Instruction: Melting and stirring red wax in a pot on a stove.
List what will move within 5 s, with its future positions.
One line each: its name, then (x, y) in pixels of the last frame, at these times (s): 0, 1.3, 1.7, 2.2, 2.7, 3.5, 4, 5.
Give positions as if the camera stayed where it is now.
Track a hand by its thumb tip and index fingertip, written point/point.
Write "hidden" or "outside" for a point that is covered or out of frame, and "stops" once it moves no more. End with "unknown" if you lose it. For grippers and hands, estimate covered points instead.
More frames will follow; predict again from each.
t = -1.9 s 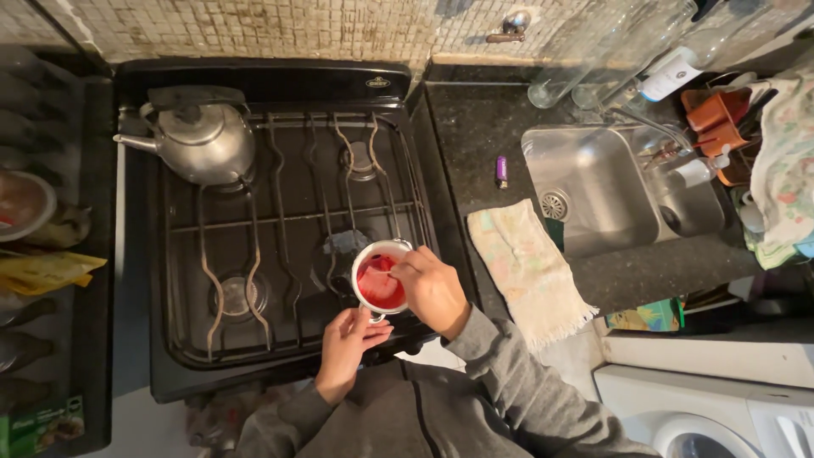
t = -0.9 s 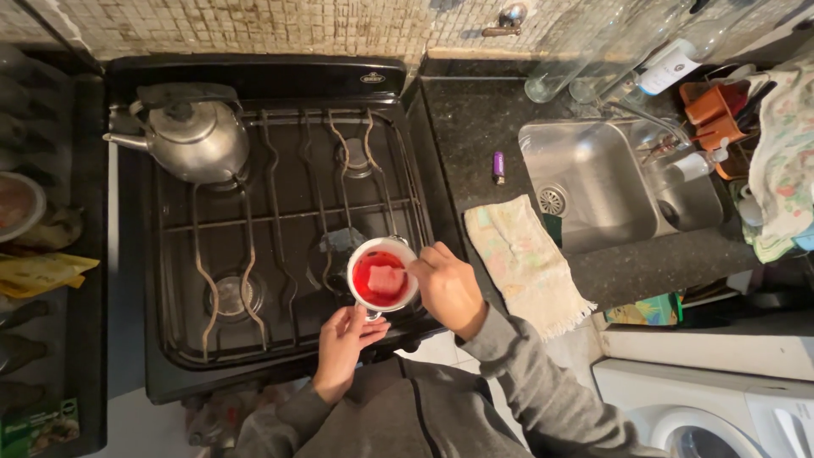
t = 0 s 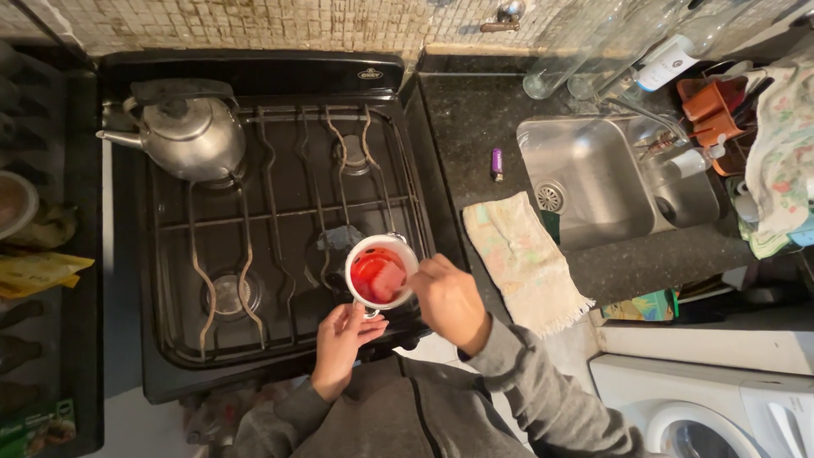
thin stirring stick: (404, 286) (402, 270) (389, 276) (402, 289) (404, 276) (410, 267) (399, 298) (405, 286)
right hand: (421, 288)/(413, 288) (421, 271)/(415, 271) (403, 281)/(401, 274) (414, 289)/(409, 288) (415, 280)/(413, 277) (423, 279)/(416, 269) (415, 307)/(406, 300) (422, 296)/(414, 288)

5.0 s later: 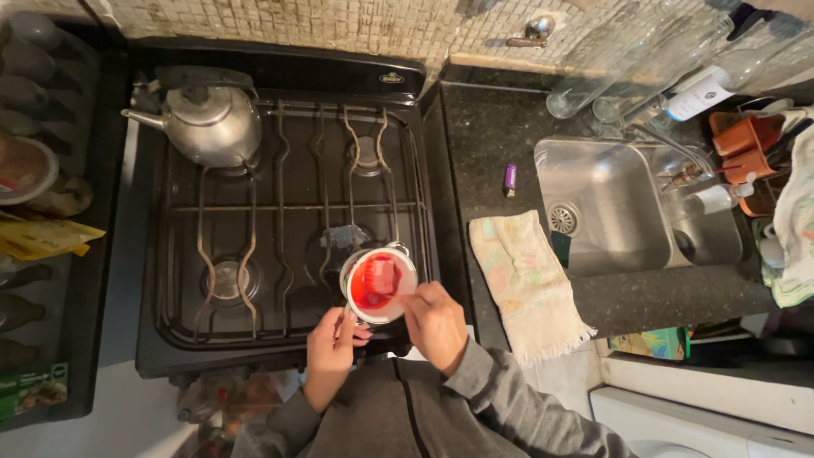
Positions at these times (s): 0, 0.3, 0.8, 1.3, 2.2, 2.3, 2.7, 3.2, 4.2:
thin stirring stick: (393, 295) (403, 282) (392, 294) (390, 290) (393, 290) (410, 290) (401, 271) (405, 272) (384, 288)
right hand: (408, 307)/(402, 298) (413, 288)/(412, 284) (404, 304)/(398, 295) (405, 306)/(396, 295) (410, 302)/(405, 294) (419, 299)/(413, 287) (421, 288)/(416, 278) (423, 287)/(416, 275) (395, 295)/(389, 289)

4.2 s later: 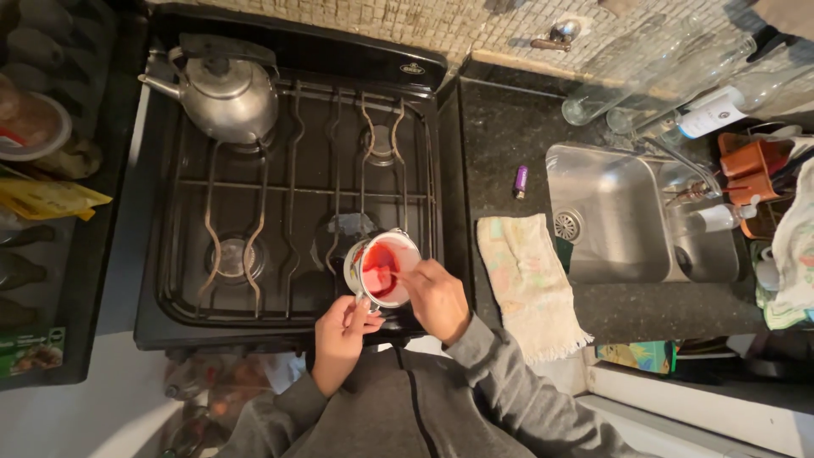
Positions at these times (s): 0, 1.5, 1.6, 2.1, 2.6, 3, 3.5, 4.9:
thin stirring stick: (394, 274) (378, 268) (379, 274) (393, 272) (390, 269) (385, 279) (378, 276) (386, 253)
left hand: (367, 306)/(370, 308) (364, 308)/(368, 306) (364, 308)/(368, 306) (364, 308)/(367, 309) (359, 305)/(363, 305) (355, 302)/(360, 304) (353, 299)/(360, 301) (353, 295)/(361, 305)
right hand: (405, 282)/(399, 275) (384, 282)/(375, 271) (393, 289)/(384, 281) (404, 289)/(396, 273) (399, 283)/(394, 272) (397, 292)/(392, 283) (390, 288)/(384, 278) (399, 263)/(388, 253)

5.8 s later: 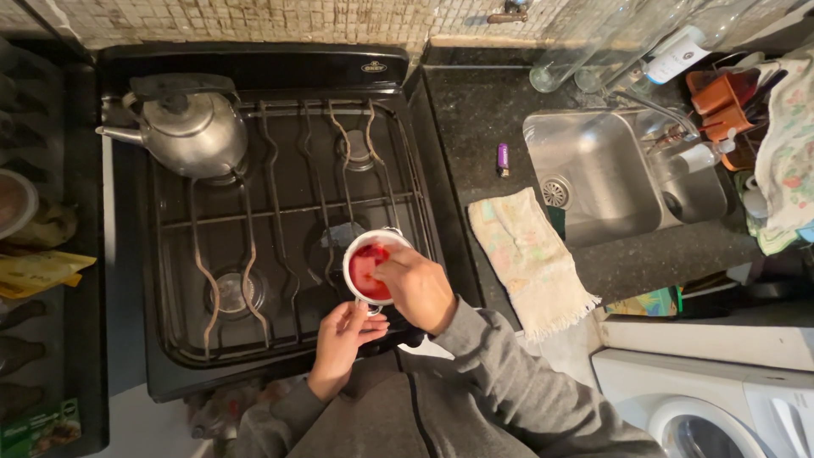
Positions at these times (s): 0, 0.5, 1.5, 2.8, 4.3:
thin stirring stick: (375, 272) (383, 261) (395, 263) (409, 259) (388, 277)
right hand: (387, 280)/(376, 273) (395, 265)/(384, 259) (410, 268)/(402, 260) (428, 269)/(420, 260) (397, 285)/(388, 281)

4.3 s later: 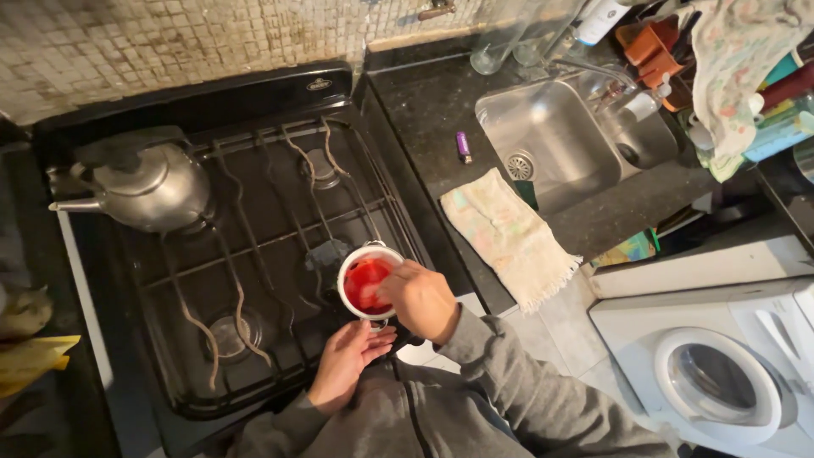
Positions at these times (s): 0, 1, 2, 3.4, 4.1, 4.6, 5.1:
thin stirring stick: (379, 290) (376, 278) (387, 275) (391, 277) (386, 270) (378, 276) (386, 279)
right hand: (390, 296)/(381, 294) (383, 292)/(377, 286) (390, 287)/(383, 284) (395, 285)/(396, 281) (391, 285)/(386, 280) (380, 287)/(377, 281) (390, 296)/(384, 286)

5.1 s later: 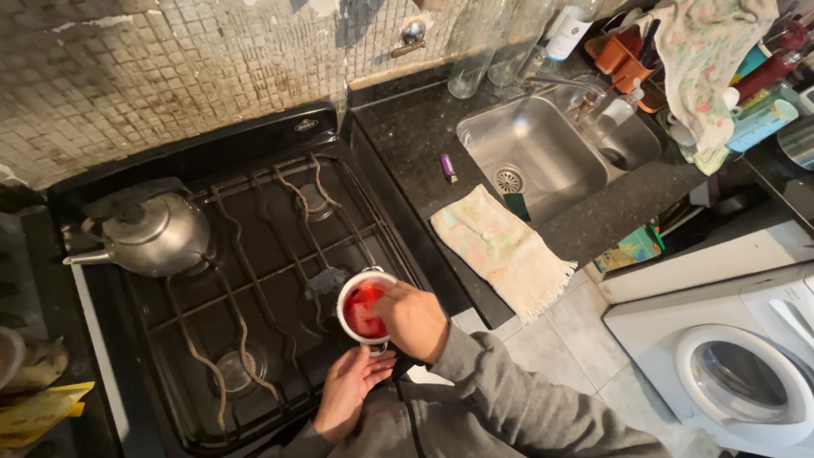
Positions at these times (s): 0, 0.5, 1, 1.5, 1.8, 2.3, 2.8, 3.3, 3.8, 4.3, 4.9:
thin stirring stick: (378, 303) (382, 319) (364, 305) (380, 297) (363, 311) (364, 305) (365, 309) (363, 311) (375, 302) (380, 328) (369, 303)
left hand: (363, 347)/(379, 351) (362, 349)/(378, 353) (360, 347)/(378, 353) (359, 349)/(377, 357) (357, 349)/(376, 356) (343, 352)/(359, 358) stops
right hand: (383, 319)/(376, 310) (396, 319)/(392, 318) (373, 313)/(366, 307) (387, 302)/(381, 298) (374, 310)/(369, 309) (377, 308)/(368, 303) (372, 313)/(365, 310) (369, 316)/(363, 313) (388, 310)/(379, 306) (398, 320)/(390, 311) (380, 312)/(372, 302)

